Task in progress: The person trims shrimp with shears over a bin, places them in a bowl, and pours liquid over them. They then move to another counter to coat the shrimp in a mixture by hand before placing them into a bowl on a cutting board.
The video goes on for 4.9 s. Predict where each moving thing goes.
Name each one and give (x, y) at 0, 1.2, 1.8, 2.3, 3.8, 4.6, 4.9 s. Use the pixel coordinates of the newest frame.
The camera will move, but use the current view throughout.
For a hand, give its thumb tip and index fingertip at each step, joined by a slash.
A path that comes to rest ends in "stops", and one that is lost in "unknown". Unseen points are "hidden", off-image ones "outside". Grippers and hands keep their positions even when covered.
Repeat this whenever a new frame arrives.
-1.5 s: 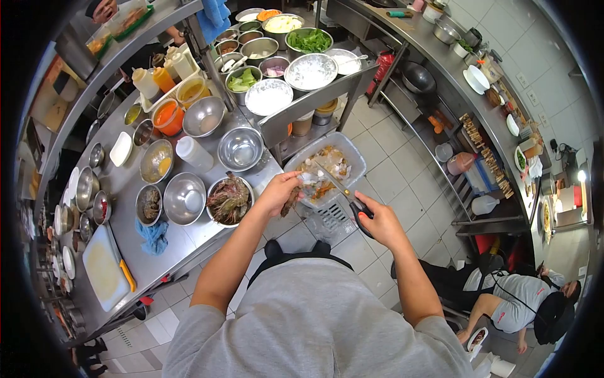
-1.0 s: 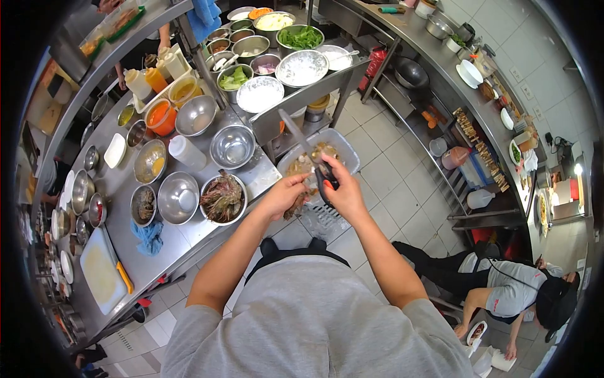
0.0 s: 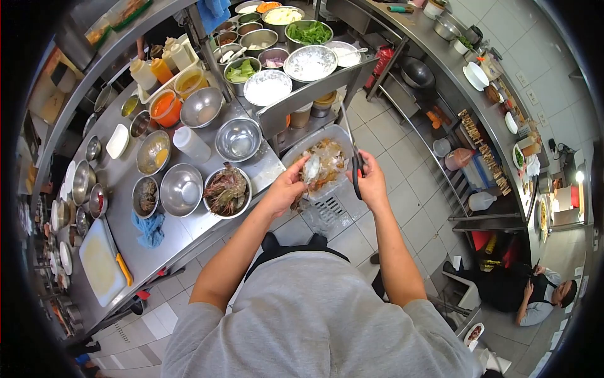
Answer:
black-handled kitchen shears: (354, 151) (334, 210) (335, 209) (347, 183) (342, 170) (356, 197) (357, 203)
raw shrimp: (310, 173) (293, 159) (290, 159) (293, 161) (235, 185) stops
left hand: (308, 188)/(311, 158) (303, 172)/(283, 139) (302, 171)/(278, 141) (306, 175)/(281, 142) (225, 182)/(218, 170) (143, 210)/(144, 203) (146, 207)/(145, 198)
right hand: (348, 174)/(358, 151) (337, 231)/(334, 210) (333, 230)/(335, 208) (336, 207)/(348, 185) (339, 179)/(341, 173) (355, 206)/(356, 200) (356, 216)/(357, 208)

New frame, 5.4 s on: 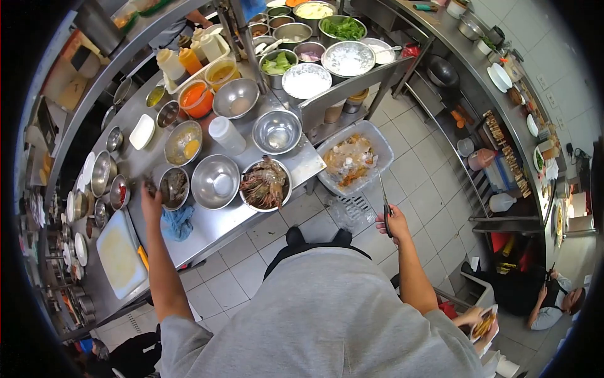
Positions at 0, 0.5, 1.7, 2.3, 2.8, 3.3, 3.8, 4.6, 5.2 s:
black-handled kitchen shears: (386, 202) (393, 173) (400, 171) (398, 173) (395, 175) (391, 175) (401, 175) (382, 186) (384, 192)
raw shrimp: (150, 187) (296, 165) (358, 142) (356, 147) (351, 149) (355, 153) (353, 153) (351, 176) (344, 162)
left hand: (159, 191)/(151, 184) (297, 177)/(290, 161) (359, 146)/(354, 138) (360, 151)/(354, 142) (354, 151)/(349, 142) (357, 157)/(354, 150) (351, 159)/(355, 150) (359, 177)/(361, 172) (350, 160)/(344, 151)
right hand: (380, 214)/(384, 207) (377, 190)/(388, 167) (403, 191)/(411, 173) (405, 191)/(406, 176) (401, 195)/(402, 178) (398, 196)/(401, 177) (399, 200)/(406, 177) (381, 205)/(386, 186) (379, 215)/(389, 192)

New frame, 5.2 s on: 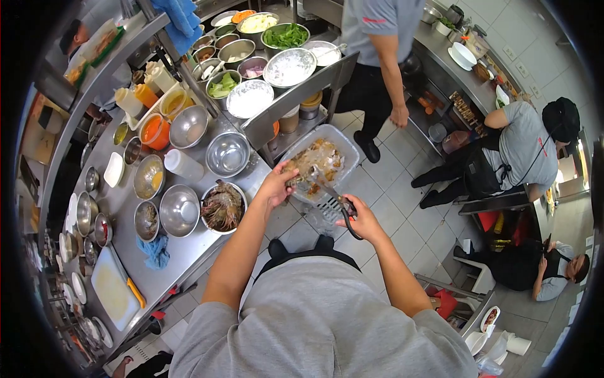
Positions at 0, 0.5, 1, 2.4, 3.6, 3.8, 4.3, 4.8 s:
black-handled kitchen shears: (338, 198) (318, 187) (323, 198) (311, 188) (318, 203) (322, 200) (327, 207) (321, 212)
raw shrimp: (293, 174) (284, 169) (291, 166) (255, 171) (271, 184) (277, 180) (285, 185) (278, 195)
left hand: (298, 172)/(294, 163) (287, 167)/(284, 155) (297, 166)/(289, 159) (256, 172)/(261, 165) (270, 190)/(277, 181) (274, 186)/(280, 177) (284, 185)/(291, 180) (280, 196)/(285, 188)
right hand: (335, 223)/(344, 198) (322, 214)/(326, 181) (316, 211)/(322, 203) (331, 207)/(317, 197) (328, 224)/(318, 213) (339, 225)/(324, 208) (348, 230)/(323, 217) (344, 228)/(319, 223)

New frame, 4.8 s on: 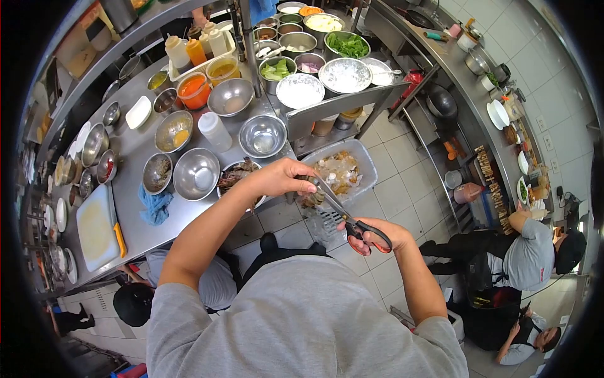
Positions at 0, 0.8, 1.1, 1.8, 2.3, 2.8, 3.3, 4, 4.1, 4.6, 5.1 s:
black-handled kitchen shears: (347, 217) (353, 218) (348, 218) (344, 208) (338, 206) (355, 176) (343, 166) (349, 162) (348, 162) (353, 153) (370, 180)
raw shrimp: (311, 189) (312, 185) (312, 194) (308, 171) (291, 177) (307, 161) (327, 176) (336, 171) (334, 171) (337, 173) (333, 167)
left hand: (315, 191)/(320, 185) (314, 185)/(320, 180) (319, 197)/(325, 193) (308, 168)/(317, 165) (297, 185)/(295, 177) (311, 157)/(313, 157) (324, 158)/(329, 160) (340, 165)/(342, 165) (337, 163)/(342, 165) (338, 168)/(342, 163) (334, 160)/(331, 151)
right hand: (367, 238)/(340, 228) (367, 249)/(346, 225) (366, 246)/(343, 226) (353, 235)/(336, 214) (345, 228)/(340, 216) (342, 201)/(344, 180) (331, 184)/(337, 163) (335, 178)/(346, 161) (334, 178)/(345, 160) (340, 167)/(347, 154) (362, 200)/(369, 180)

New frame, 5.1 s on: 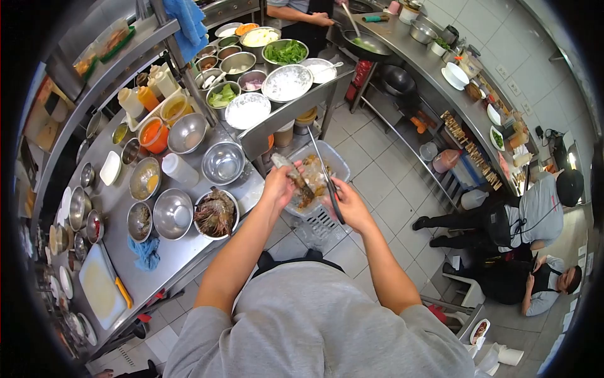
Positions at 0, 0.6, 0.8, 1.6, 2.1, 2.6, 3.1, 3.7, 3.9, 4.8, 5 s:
black-handled kitchen shears: (327, 178) (322, 204) (325, 200) (319, 198) (320, 148) (305, 143) (315, 144) (320, 174) (316, 184) (299, 152) (303, 152)
raw shrimp: (293, 175) (291, 162) (287, 165) (282, 162) (298, 164) (298, 166) (301, 167) (276, 169) (274, 167) (285, 173) (280, 176)
left hand: (291, 168)/(287, 160) (297, 161)/(291, 153) (289, 163)/(282, 157) (289, 164)/(285, 156) (304, 171)/(295, 168) (300, 179)/(290, 168) (300, 180)/(291, 166) (280, 165)/(275, 162) (277, 162)/(272, 158) (294, 175)/(289, 165) (286, 174)/(283, 166)
right hand: (324, 200)/(327, 178) (328, 223)/(331, 204) (327, 220)/(331, 203) (324, 217)/(326, 199) (306, 172)/(324, 148) (307, 168)/(314, 147) (305, 165)/(315, 144) (324, 190)/(324, 177) (320, 203)/(320, 188) (303, 174)/(309, 156) (298, 175)/(305, 153)

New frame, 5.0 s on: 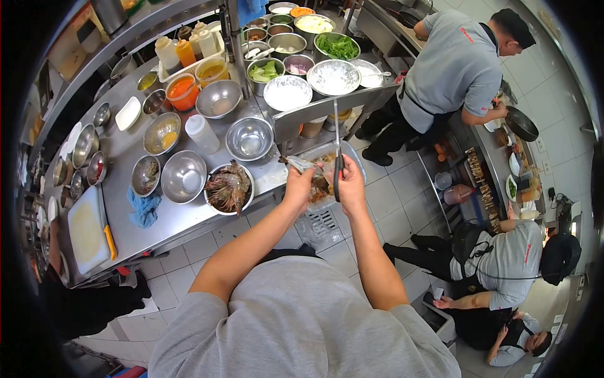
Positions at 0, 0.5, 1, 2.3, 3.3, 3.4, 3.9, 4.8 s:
black-handled kitchen shears: (338, 151) (360, 169) (341, 194) (333, 207) (326, 202) (337, 202) (358, 199) (367, 193)
raw shrimp: (306, 168) (276, 173) (183, 186) (222, 181) stops
raw shrimp: hidden hidden hidden (152, 174) (284, 147) (305, 152) (339, 167) (333, 168)
left hand: (314, 169)/(313, 159) (278, 173)/(276, 166) (188, 182)/(186, 182) (154, 184)/(149, 175) (280, 154)/(278, 141) (300, 159)/(298, 147) (331, 171)/(328, 159) (330, 173)/(333, 165)
right hand: (328, 173)/(339, 153) (353, 186)/(361, 175) (341, 206)/(341, 201) (327, 219)/(333, 211) (321, 225)/(337, 204) (335, 224)/(351, 207) (360, 220)/(370, 205) (363, 216)/(376, 194)

